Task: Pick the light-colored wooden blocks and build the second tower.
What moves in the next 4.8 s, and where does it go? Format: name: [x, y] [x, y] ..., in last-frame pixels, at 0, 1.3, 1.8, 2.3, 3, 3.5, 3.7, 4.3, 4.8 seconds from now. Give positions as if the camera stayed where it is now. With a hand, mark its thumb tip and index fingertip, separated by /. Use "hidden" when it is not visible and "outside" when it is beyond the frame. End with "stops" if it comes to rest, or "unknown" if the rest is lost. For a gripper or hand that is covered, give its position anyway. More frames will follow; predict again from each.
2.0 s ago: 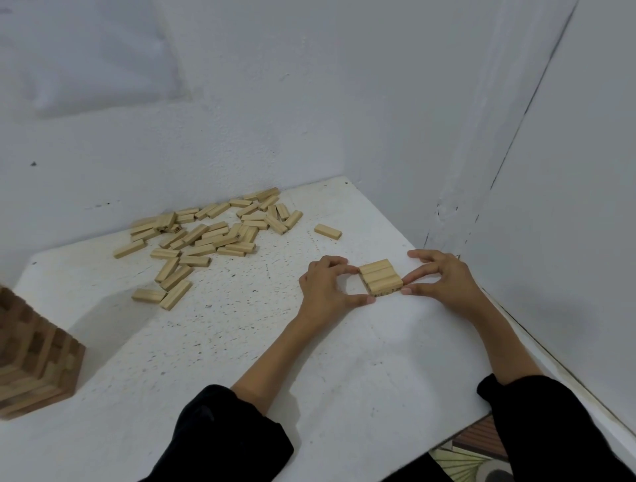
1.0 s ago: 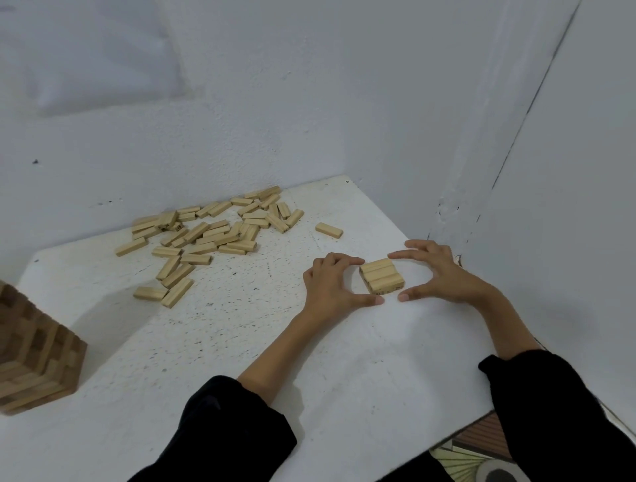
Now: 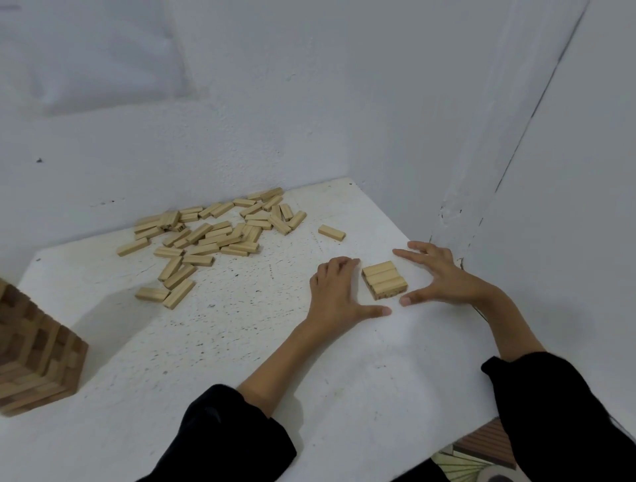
light wooden block: [332, 233] [332, 233] [332, 233] [322, 229] [299, 284] [278, 336] [286, 348] [290, 328] [271, 308]
light wooden block: [280, 226] [280, 226] [280, 226] [280, 226] [262, 225] [193, 319] [153, 324] stops
light wooden block: hidden hidden hidden hidden [223, 267] [218, 314] [223, 316] [232, 313] [239, 313]
left hand: [392, 305]/[359, 255] [415, 316]/[370, 262] [347, 263]/[333, 240] [224, 245]/[236, 226] [227, 267]/[229, 253] [232, 304]/[225, 296] [239, 328]/[230, 290] [247, 326]/[233, 285] [254, 326]/[236, 276]
right hand: [396, 305]/[391, 252] [400, 310]/[397, 255] [368, 253]/[364, 235] [324, 230]/[315, 226] [276, 233]/[281, 221] [260, 308]/[261, 297] [262, 321]/[264, 295] [270, 360]/[261, 317] [263, 314]/[264, 294]

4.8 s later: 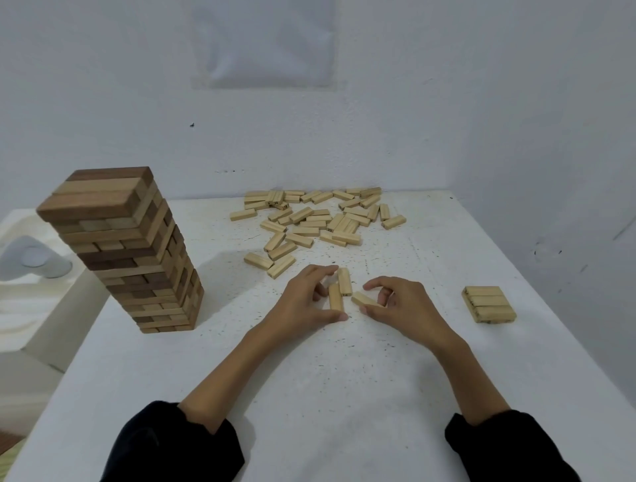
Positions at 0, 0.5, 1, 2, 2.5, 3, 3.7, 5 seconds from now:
light wooden block: [366, 301] [369, 293] [365, 284] [360, 284] [359, 283] [361, 285] [490, 281] [503, 300]
light wooden block: [345, 281] [345, 281] [345, 281] [346, 281] [344, 281] [348, 286] [493, 282] [492, 299]
light wooden block: [336, 298] [337, 291] [339, 286] [338, 285] [338, 284] [339, 286] [464, 280] [478, 299]
left hand: [350, 314]/[338, 263] [350, 307]/[339, 251] [351, 305]/[341, 259] [348, 300]/[343, 268] [347, 299]/[343, 268] [351, 304]/[345, 272] [482, 299]/[470, 264] [496, 330]/[481, 274]
right hand: [359, 305]/[362, 286] [371, 323]/[365, 275] [359, 301]/[360, 267] [358, 302]/[351, 269] [354, 300]/[349, 267] [354, 302]/[348, 272] [486, 299]/[476, 264] [506, 329]/[492, 278]

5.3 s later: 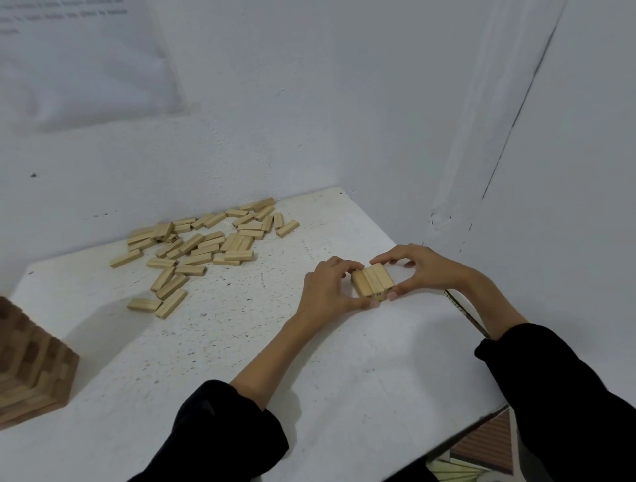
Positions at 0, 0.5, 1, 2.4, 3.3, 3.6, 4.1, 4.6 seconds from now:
light wooden block: [240, 255] [240, 255] [240, 255] [240, 255] [242, 255] [243, 255] [239, 249] [216, 277]
light wooden block: [278, 221] [278, 221] [278, 221] [278, 221] [278, 221] [278, 221] [280, 224] [259, 274]
light wooden block: [287, 229] [287, 229] [287, 229] [287, 229] [287, 229] [287, 229] [293, 229] [282, 285]
left hand: [381, 302]/[364, 266] [382, 296]/[363, 262] [384, 300]/[357, 251] [388, 293]/[369, 270] [266, 256]/[254, 235] [249, 260]/[242, 246] [243, 254]/[236, 246] [218, 281]/[215, 273]
right hand: [386, 298]/[369, 262] [387, 300]/[368, 260] [393, 303]/[376, 250] [387, 297]/[374, 264] [287, 241]/[290, 222] [270, 236]/[286, 213] [280, 228]/[289, 222] [263, 287]/[269, 276]

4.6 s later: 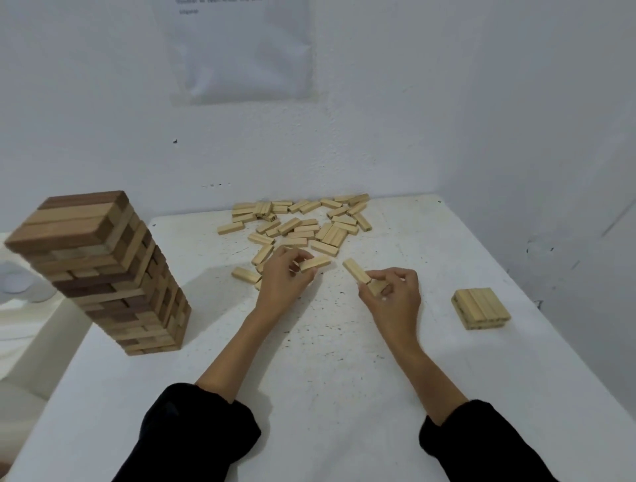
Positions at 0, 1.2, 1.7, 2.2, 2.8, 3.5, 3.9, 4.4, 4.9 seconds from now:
light wooden block: [315, 263] [344, 292] [343, 291] [345, 291] [352, 299] [483, 282] [483, 287] stops
light wooden block: [357, 270] [347, 301] [346, 301] [347, 301] [355, 308] [489, 292] [489, 295] stops
light wooden block: [378, 286] [353, 311] [349, 311] [350, 311] [357, 319] [495, 302] [495, 305] stops
left hand: [315, 268]/[315, 260] [366, 318]/[343, 267] [349, 316]/[313, 278] [356, 321]/[321, 273] [355, 326]/[347, 292] [497, 313]/[475, 277] [501, 315]/[475, 282] [496, 319]/[467, 282] [474, 279]/[449, 279]
right hand: [359, 284]/[366, 274] [397, 307]/[381, 280] [374, 317]/[367, 300] [362, 313]/[362, 273] [357, 327]/[352, 289] [496, 312]/[485, 274] [494, 315]/[484, 278] [490, 317]/[477, 279] [552, 286]/[504, 274]

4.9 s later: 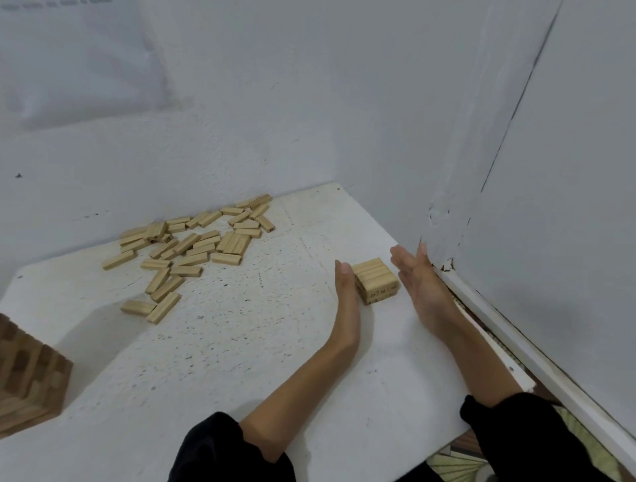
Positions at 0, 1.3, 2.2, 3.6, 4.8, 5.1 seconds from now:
left hand: [353, 259]/[346, 262] [355, 272]/[340, 260] [380, 301]/[360, 265] [367, 280]/[339, 257] [394, 303]/[352, 260] [369, 281]/[331, 249]
right hand: [419, 250]/[391, 246] [400, 255]/[384, 247] [390, 300]/[373, 261] [409, 248]/[386, 251] [405, 252]/[381, 257] [398, 243]/[382, 241]

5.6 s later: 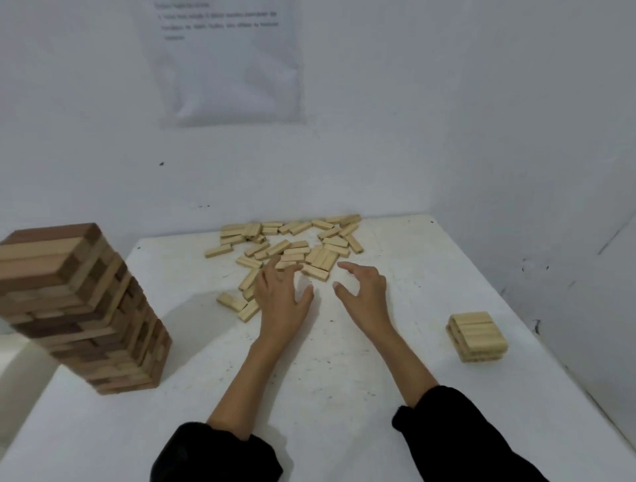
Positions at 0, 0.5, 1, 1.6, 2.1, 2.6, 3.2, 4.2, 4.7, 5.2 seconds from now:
light wooden block: [281, 277] [280, 275] [281, 277] [288, 314] [295, 356] [306, 347] [306, 350] [314, 349] [443, 321] [480, 325]
light wooden block: [315, 272] [314, 271] [326, 300] [338, 353] [320, 342] [321, 347] [320, 348] [329, 347] [455, 319] [490, 324]
light wooden block: [329, 261] [329, 260] [342, 288] [349, 331] [341, 332] [339, 340] [333, 347] [343, 345] [467, 317] [500, 323]
left hand: [314, 283]/[301, 269] [287, 278]/[274, 265] [288, 280]/[280, 269] [296, 308]/[301, 309] [301, 356]/[297, 333] [330, 363]/[317, 315] [326, 367]/[326, 325] [332, 373]/[327, 328] [458, 341]/[443, 298] [494, 343]/[476, 304]
right hand: [332, 285]/[336, 265] [302, 272]/[336, 235] [312, 305]/[353, 250] [330, 368]/[342, 299] [312, 358]/[334, 308] [338, 347]/[338, 316] [335, 368]/[327, 323] [334, 366]/[325, 324] [465, 342]/[447, 298] [495, 341]/[483, 302]

